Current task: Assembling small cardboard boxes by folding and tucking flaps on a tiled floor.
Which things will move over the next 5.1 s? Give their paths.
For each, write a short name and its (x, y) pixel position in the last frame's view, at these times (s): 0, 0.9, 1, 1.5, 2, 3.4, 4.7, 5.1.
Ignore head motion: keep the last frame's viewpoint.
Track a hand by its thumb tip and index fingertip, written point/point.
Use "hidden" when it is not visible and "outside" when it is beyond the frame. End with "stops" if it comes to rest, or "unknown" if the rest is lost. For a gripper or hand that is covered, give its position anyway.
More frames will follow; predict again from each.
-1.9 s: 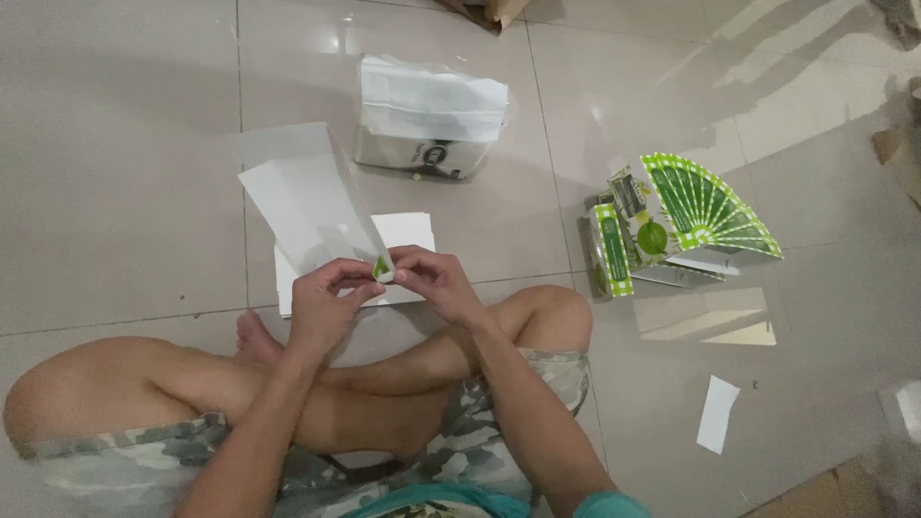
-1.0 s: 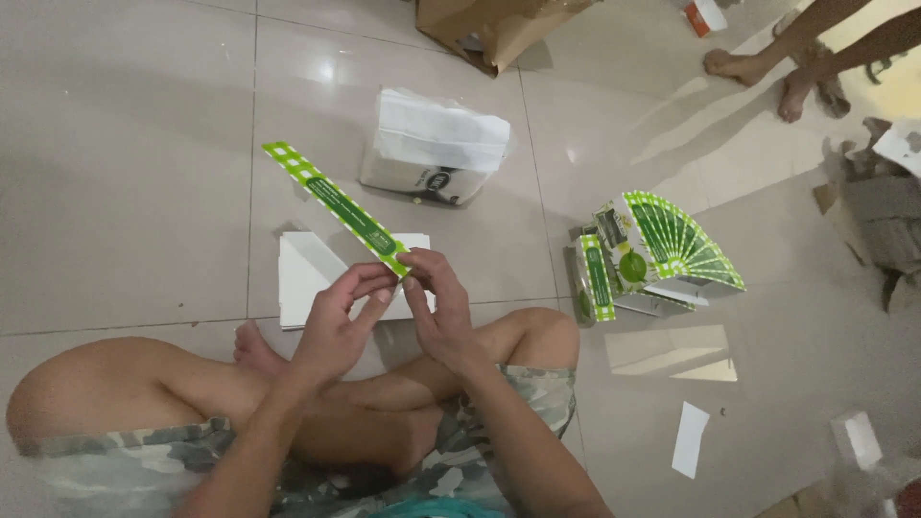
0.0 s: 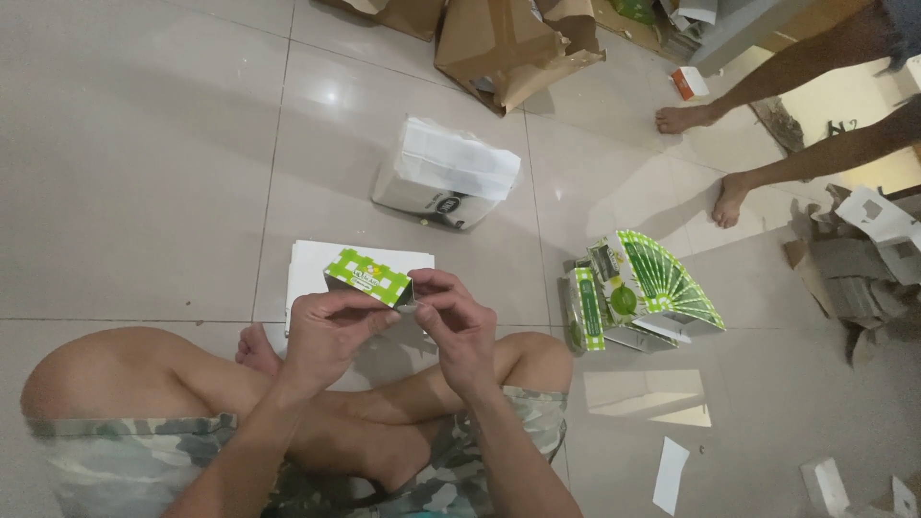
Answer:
green and white cardboard box: (368, 283) (374, 281) (382, 283) (385, 331) (357, 248) (369, 237) (335, 245) (341, 249)
left hand: (389, 314)/(387, 301) (395, 315)/(389, 296) (386, 307)/(386, 291) (350, 266)/(378, 255) (353, 287)/(345, 287) (354, 285)/(347, 268) (401, 316)/(392, 298) (393, 308)/(396, 280)
right hand: (418, 307)/(410, 306) (401, 322)/(398, 306) (399, 326)/(392, 303) (429, 317)/(426, 311) (442, 302)/(419, 308) (402, 313)/(416, 270) (412, 325)/(406, 317) (423, 310)/(423, 283)

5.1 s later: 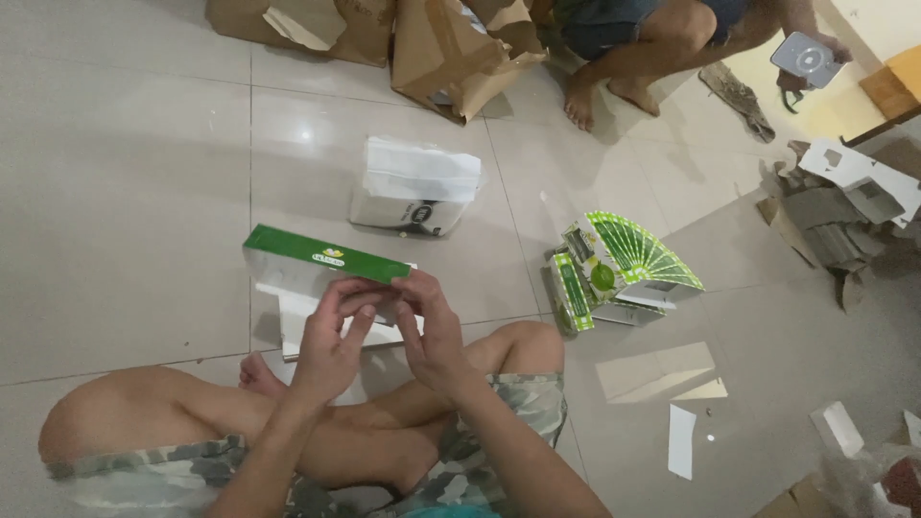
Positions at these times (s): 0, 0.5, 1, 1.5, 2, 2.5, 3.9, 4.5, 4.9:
green and white cardboard box: (325, 268) (365, 321) (358, 311) (375, 332) (488, 261) (522, 274) stops
left hand: (373, 306)/(373, 281) (373, 308)/(367, 299) (378, 320)/(370, 310) (368, 306)/(370, 292) (326, 289)/(324, 277) (337, 332)/(282, 306) (322, 298)/(327, 298) (311, 350)/(321, 342) (344, 349)/(371, 298)
right hand: (401, 303)/(397, 278) (385, 308)/(387, 297) (385, 318)/(379, 313) (393, 320)/(388, 288) (478, 312)/(490, 286) (416, 312)/(431, 309) (365, 307)/(366, 293) (390, 335)/(387, 324) (381, 323)/(376, 269)

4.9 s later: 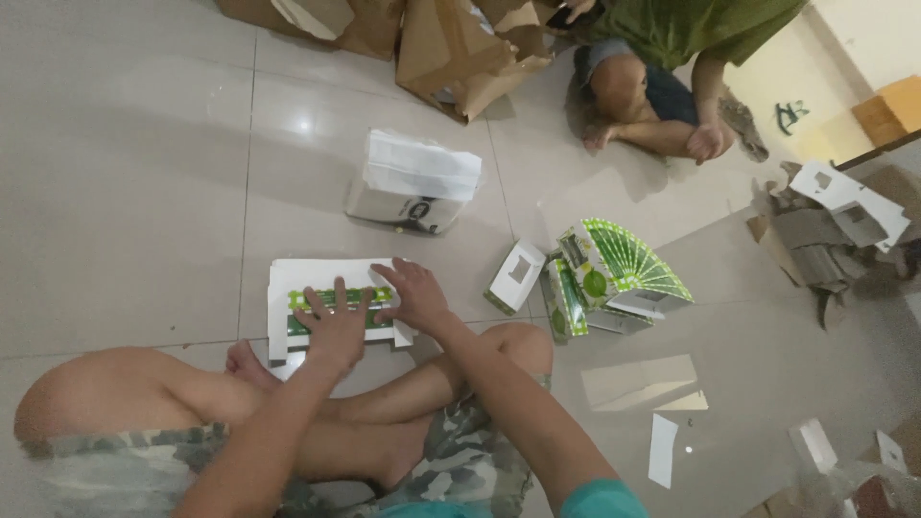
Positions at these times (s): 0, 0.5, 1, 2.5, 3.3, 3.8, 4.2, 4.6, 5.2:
green and white cardboard box: (341, 317) (339, 322) (413, 211) (335, 239) (356, 304) (385, 290) (380, 291) (395, 291) (395, 332)
left hand: (336, 343)/(366, 294) (369, 341)/(358, 289) (373, 290)/(396, 278) (400, 308)/(395, 295) (412, 313)/(422, 306) (395, 307)/(392, 302) (398, 312)/(396, 305) (399, 310)/(397, 301) (364, 279)/(370, 275)
right hand: (375, 320)/(373, 265) (400, 307)/(393, 293) (412, 278)/(412, 272) (400, 306)/(398, 302) (409, 308)/(434, 268) (427, 308)/(418, 300) (411, 318)/(416, 305) (404, 323)/(403, 305) (431, 306)/(445, 264)

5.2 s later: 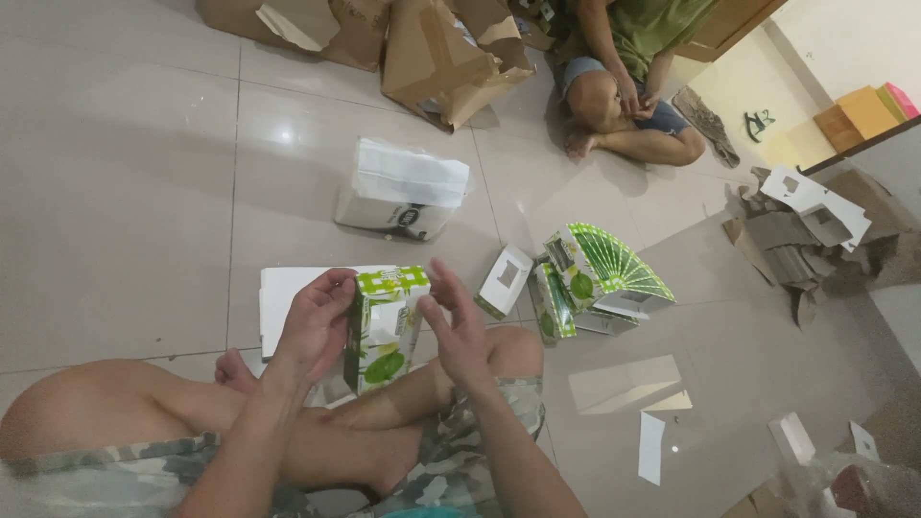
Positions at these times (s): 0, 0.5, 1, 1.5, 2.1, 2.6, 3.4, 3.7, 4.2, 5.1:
green and white cardboard box: (386, 328) (426, 269) (351, 269) (412, 241) (387, 234) (332, 250) (319, 252) (344, 240) (369, 309) (365, 324)
left hand: (354, 278)/(360, 274) (399, 332)/(387, 265) (340, 306)/(375, 281) (371, 294)/(362, 265) (407, 309)/(402, 306) (398, 318)/(389, 303) (395, 317)/(383, 299) (376, 295)/(375, 271) (391, 302)/(395, 296) (390, 306)/(386, 298)
right hand: (421, 302)/(434, 261) (486, 263)/(476, 259) (378, 331)/(354, 352) (398, 286)/(394, 297) (414, 296)/(419, 291) (405, 313)/(403, 309) (394, 313)/(395, 307) (383, 317)/(384, 293) (401, 307)/(425, 272) (399, 312)/(393, 301)

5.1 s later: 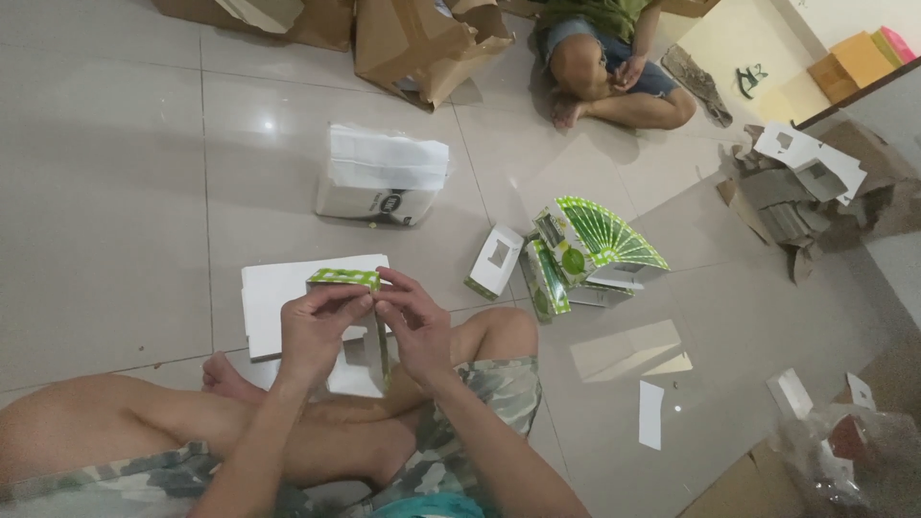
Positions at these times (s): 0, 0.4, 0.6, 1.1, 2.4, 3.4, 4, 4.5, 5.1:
green and white cardboard box: (494, 262) (494, 262) (494, 262) (482, 267) (378, 240) (460, 269) stops
green and white cardboard box: (353, 317) (332, 303) (351, 267) (337, 267) (367, 239) (441, 262) stops
left hand: (369, 299)/(365, 290) (357, 295)/(371, 293) (377, 287)/(333, 271) (321, 274)/(329, 283) (305, 276)/(339, 268) (305, 318)/(243, 306) (292, 308)/(266, 272) (258, 305)/(265, 289) (290, 309)/(301, 296)
right hand: (378, 305)/(371, 294) (372, 330)/(379, 294) (367, 330)/(369, 313) (462, 293)/(463, 290) (338, 340)/(338, 346) (394, 299)/(408, 301) (342, 300)/(367, 299) (343, 301)/(336, 284) (345, 301)/(339, 290)

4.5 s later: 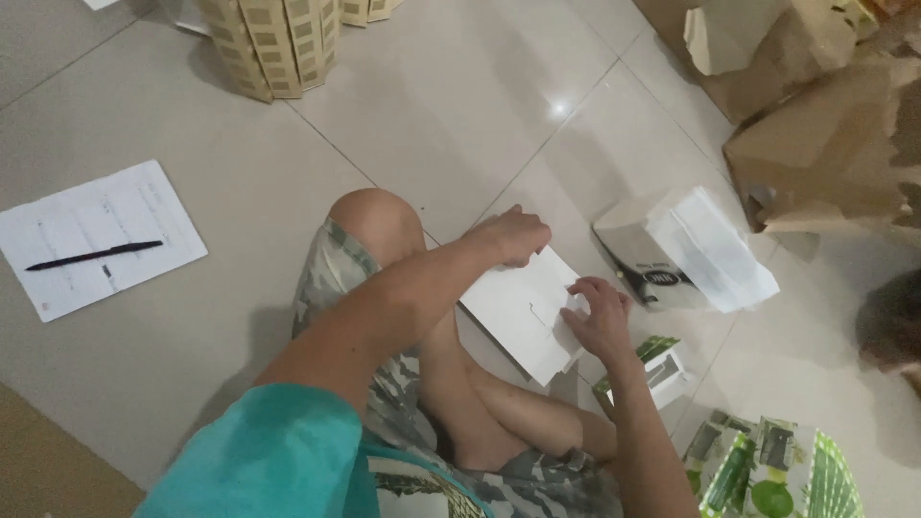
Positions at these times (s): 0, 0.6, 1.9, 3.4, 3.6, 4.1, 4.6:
green and white cardboard box blank: (530, 305) (540, 292) (530, 304) (656, 281) (667, 277) (626, 257) (616, 260)
left hand: (516, 258)/(530, 251) (522, 277)/(538, 276) (559, 356)/(568, 313) (571, 275)/(582, 262) (572, 275)/(580, 271) (597, 333)/(600, 329) (596, 337)/(603, 325)
right hand: (565, 312)/(571, 294) (560, 310)/(565, 300) (566, 333)/(581, 310) (603, 319)/(631, 319) (591, 318)/(609, 326) (614, 331)/(610, 326) (605, 338)/(607, 335)

